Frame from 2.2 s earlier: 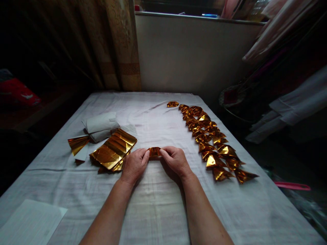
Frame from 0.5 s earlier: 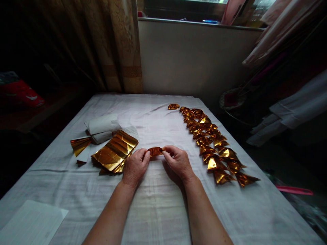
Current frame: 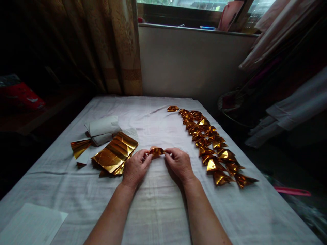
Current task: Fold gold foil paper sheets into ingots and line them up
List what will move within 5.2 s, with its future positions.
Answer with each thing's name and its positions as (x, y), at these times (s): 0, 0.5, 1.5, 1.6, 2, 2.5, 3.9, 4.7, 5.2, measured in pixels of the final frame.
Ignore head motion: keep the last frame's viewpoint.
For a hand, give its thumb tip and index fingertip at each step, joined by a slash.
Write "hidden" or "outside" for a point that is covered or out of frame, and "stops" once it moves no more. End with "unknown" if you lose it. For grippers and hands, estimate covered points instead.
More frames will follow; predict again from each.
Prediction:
folded gold foil ingot: (156, 152) (167, 124) (173, 112) stops
white-backed gold foil sheet: (130, 134) (130, 134) (130, 134) (130, 134) (130, 134) (130, 134) (161, 156) (160, 161) (161, 156)
left hand: (151, 155)/(151, 154) (148, 154)/(149, 152) (147, 154)/(150, 155) (147, 154)/(150, 155) (147, 154)/(149, 158) (142, 152)/(140, 165) (156, 162)/(159, 161) (151, 158)/(156, 155) (159, 168)/(165, 164)
right hand: (166, 153)/(163, 152) (176, 124)/(174, 124) (182, 111)/(181, 111) (180, 112)/(179, 111) (161, 125)/(158, 123) (138, 148)/(131, 141) (174, 161)/(170, 152) (170, 159)/(166, 156) (168, 155)/(170, 145)

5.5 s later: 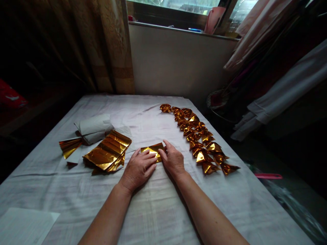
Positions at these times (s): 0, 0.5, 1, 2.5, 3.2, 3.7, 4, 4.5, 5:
white-backed gold foil sheet: (153, 152) (153, 152) (152, 153) (153, 154) (155, 153) (155, 147) (166, 142) (154, 152) (151, 150)
left hand: (155, 165)/(160, 161) (154, 163)/(159, 159) (153, 162)/(156, 161) (147, 163)/(150, 158) (146, 163)/(150, 158) (147, 156)/(149, 152) (147, 152)/(146, 144) (146, 153)/(149, 154) (148, 159)/(147, 152)
right hand: (161, 149)/(162, 141) (160, 153)/(157, 153) (158, 157)/(161, 156) (153, 161)/(157, 147) (164, 157)/(166, 157) (166, 147)/(166, 148) (165, 153)/(161, 152) (156, 160)/(155, 160) (158, 161)/(156, 154)

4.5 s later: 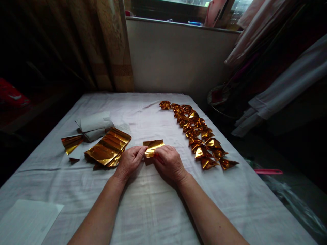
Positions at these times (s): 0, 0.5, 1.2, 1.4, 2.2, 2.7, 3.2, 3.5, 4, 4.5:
left hand: (145, 148)/(148, 150) (147, 154)/(146, 148) (146, 153)/(145, 147) (144, 151)/(144, 148) (147, 155)/(146, 157) (146, 154)/(144, 155) (145, 154)/(144, 156) (145, 153)/(144, 156) (151, 153)/(144, 154) (138, 155)/(139, 154)
right hand: (154, 156)/(153, 155) (157, 156)/(155, 150) (157, 156)/(154, 149) (156, 154)/(153, 151) (158, 152)/(157, 152) (160, 151)/(159, 152) (151, 152)/(157, 151) (161, 150)/(164, 151) stops

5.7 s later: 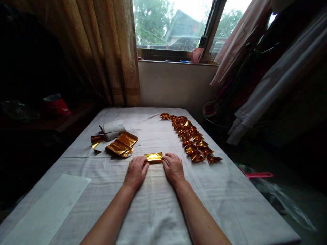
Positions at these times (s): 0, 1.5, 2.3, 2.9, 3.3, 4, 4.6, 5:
white-backed gold foil sheet: (154, 158) (154, 159) (153, 153) (158, 153) (156, 151) (154, 161) stops
left hand: (146, 164)/(148, 161) (149, 169)/(151, 162) (159, 163)/(156, 158) (147, 157)/(153, 154) (148, 157)/(153, 154) (148, 171)/(151, 168) (148, 164)/(147, 166) (147, 164)/(149, 158)
right hand: (164, 160)/(161, 158) (163, 158)/(161, 150) (161, 159)/(158, 150) (167, 155)/(168, 141) (163, 156)/(160, 154) (163, 169)/(158, 166) (162, 162)/(162, 164) (161, 161)/(163, 164)

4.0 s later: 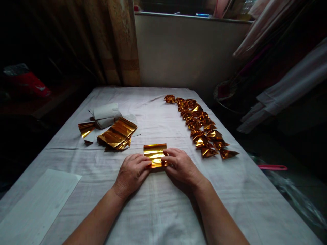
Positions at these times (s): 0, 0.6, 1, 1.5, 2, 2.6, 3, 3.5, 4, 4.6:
left hand: (149, 167)/(152, 164) (149, 159)/(148, 161) (148, 159)/(150, 152) (158, 171)/(160, 161) (158, 170)/(160, 161) (146, 169)/(151, 163) (148, 169)/(152, 163) (145, 166)/(149, 162) (144, 164)/(145, 151) (144, 161)/(145, 162)
right hand: (166, 165)/(160, 161) (165, 156)/(165, 159) (164, 156)/(166, 158) (165, 155)/(165, 153) (165, 155)/(165, 145) (169, 155)/(169, 145) (156, 158)/(160, 143) (165, 158)/(168, 144) (165, 162)/(164, 155) (164, 156)/(161, 152)

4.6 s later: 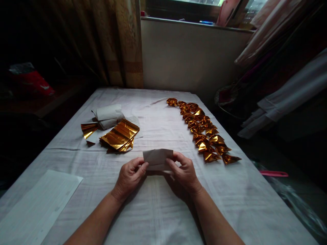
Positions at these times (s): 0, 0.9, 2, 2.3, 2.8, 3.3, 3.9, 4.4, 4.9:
left hand: (147, 163)/(148, 165) (156, 178)/(157, 161) (152, 171)/(155, 163) (151, 168)/(153, 161) (150, 168)/(152, 153) (157, 176)/(158, 162) (156, 176)/(159, 164) (155, 175)/(158, 163) (153, 175)/(157, 164)
right hand: (168, 159)/(165, 155) (168, 153)/(169, 143) (167, 163)/(164, 161) (165, 160)/(163, 158) (165, 157)/(165, 159) (165, 157)/(165, 158) (164, 157)/(164, 155) (161, 158)/(165, 146) (168, 161)/(161, 150)

